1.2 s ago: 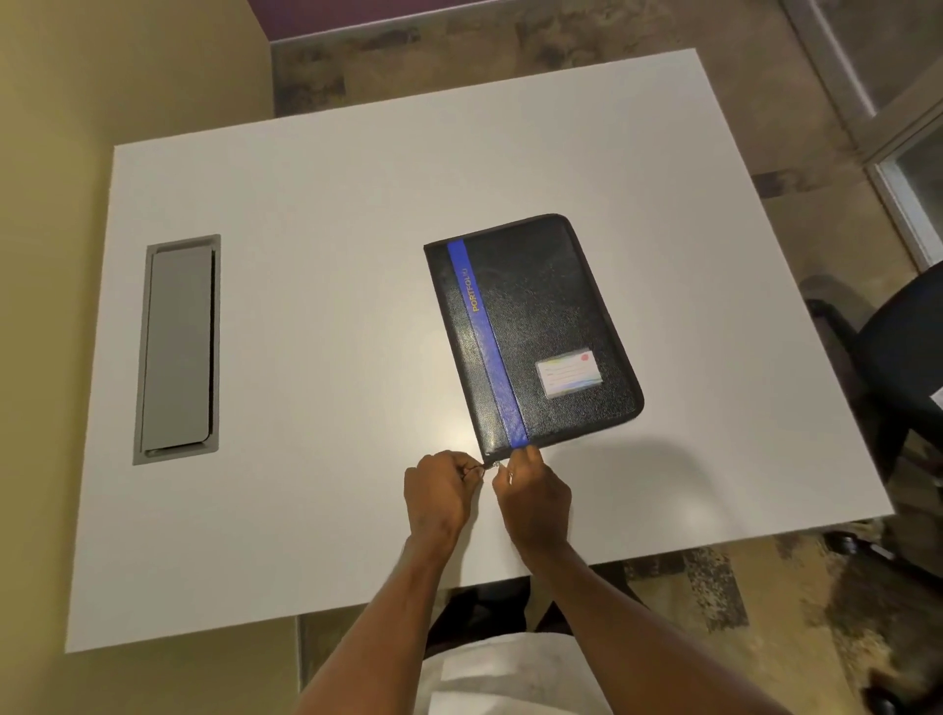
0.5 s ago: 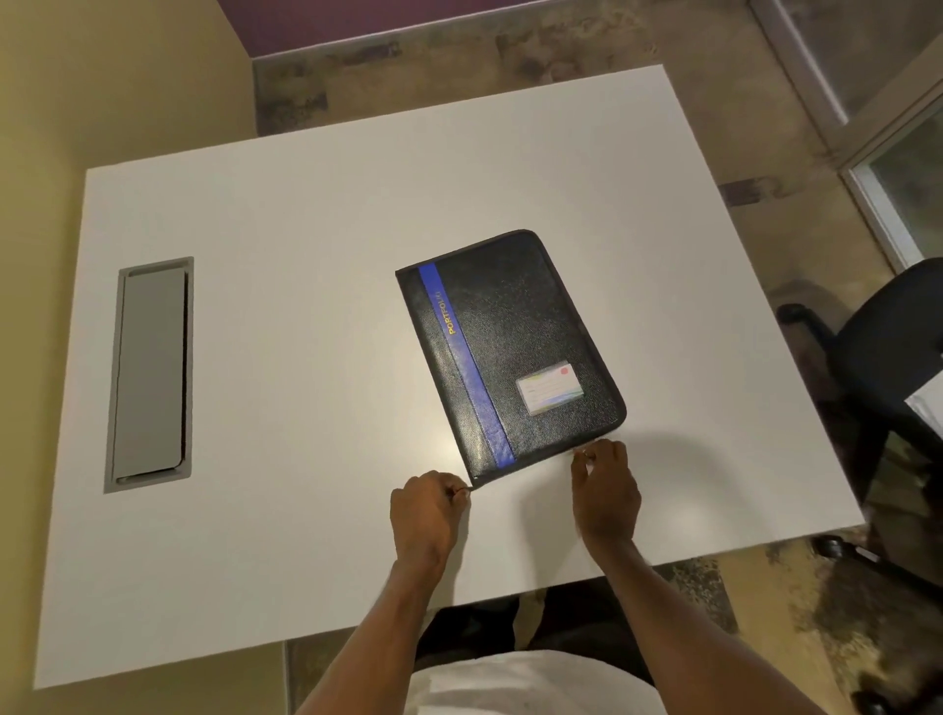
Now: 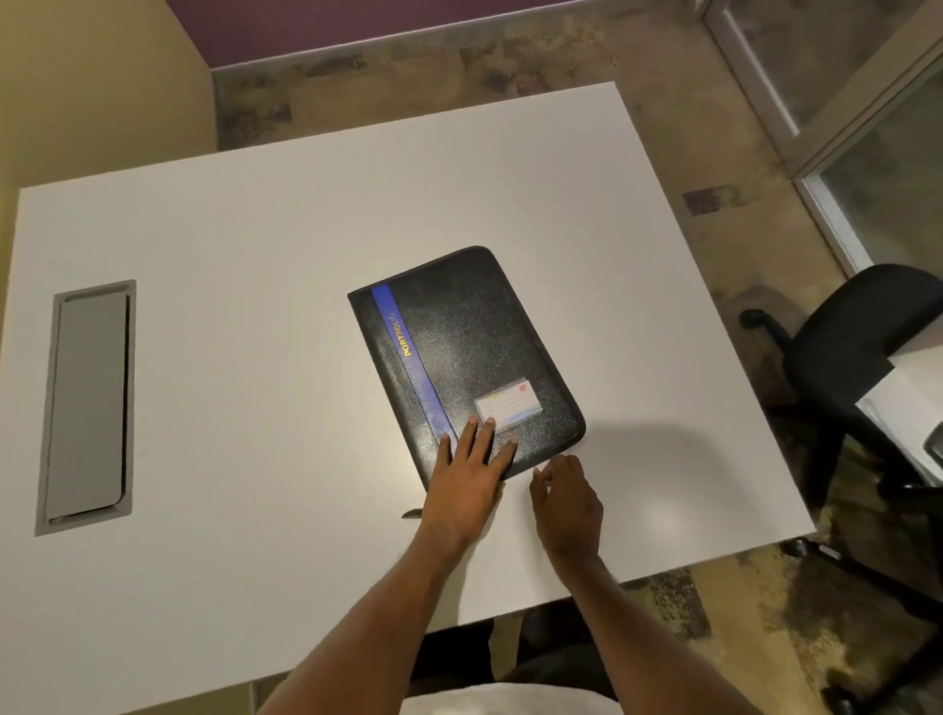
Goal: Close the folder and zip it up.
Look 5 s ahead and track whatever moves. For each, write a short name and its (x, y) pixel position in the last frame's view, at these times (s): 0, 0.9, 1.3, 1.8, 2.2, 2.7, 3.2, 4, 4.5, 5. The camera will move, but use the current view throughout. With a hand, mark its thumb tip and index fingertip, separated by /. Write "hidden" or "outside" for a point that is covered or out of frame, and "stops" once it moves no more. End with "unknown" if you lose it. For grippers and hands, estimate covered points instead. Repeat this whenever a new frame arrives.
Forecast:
left hand: (494, 485)/(505, 443) (501, 483)/(496, 469) (499, 488)/(491, 469) (460, 521)/(478, 472) (465, 528)/(480, 472) (467, 474)/(483, 475) (484, 484)/(485, 465) (412, 344)/(360, 330) (412, 337)/(362, 317) (406, 333)/(360, 310)
right hand: (544, 476)/(548, 478) (553, 471)/(548, 481) (526, 484)/(516, 463) (590, 445)/(589, 446) (579, 390)/(584, 395) (539, 311)/(549, 315) (515, 259)/(521, 259) (483, 249)/(487, 236) (402, 257)/(398, 245) (402, 253)/(399, 253)

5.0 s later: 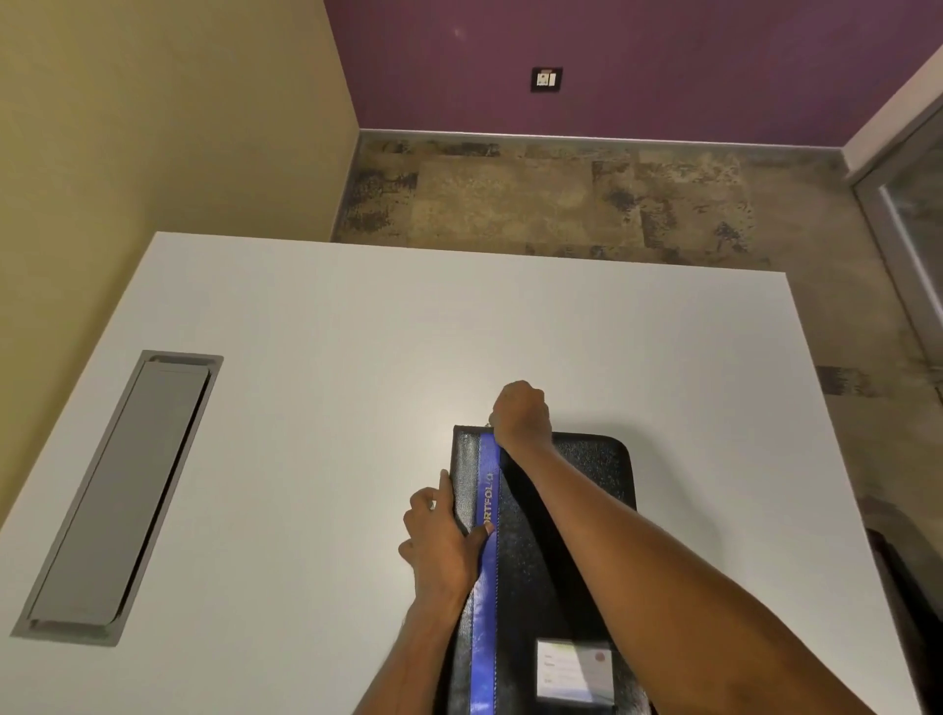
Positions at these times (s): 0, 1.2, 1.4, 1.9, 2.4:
black zip folder with blue stripe: (542, 578) (535, 597) (472, 568) (362, 469) (348, 466)
left hand: (487, 522)/(441, 471) (460, 618)/(461, 579) (398, 591)/(388, 547) (287, 487)/(273, 448) (276, 481)/(271, 459)
right hand: (507, 417)/(504, 417) (608, 635)/(624, 621) (549, 607)/(563, 582) (423, 502)/(445, 484) (417, 502)/(439, 484)

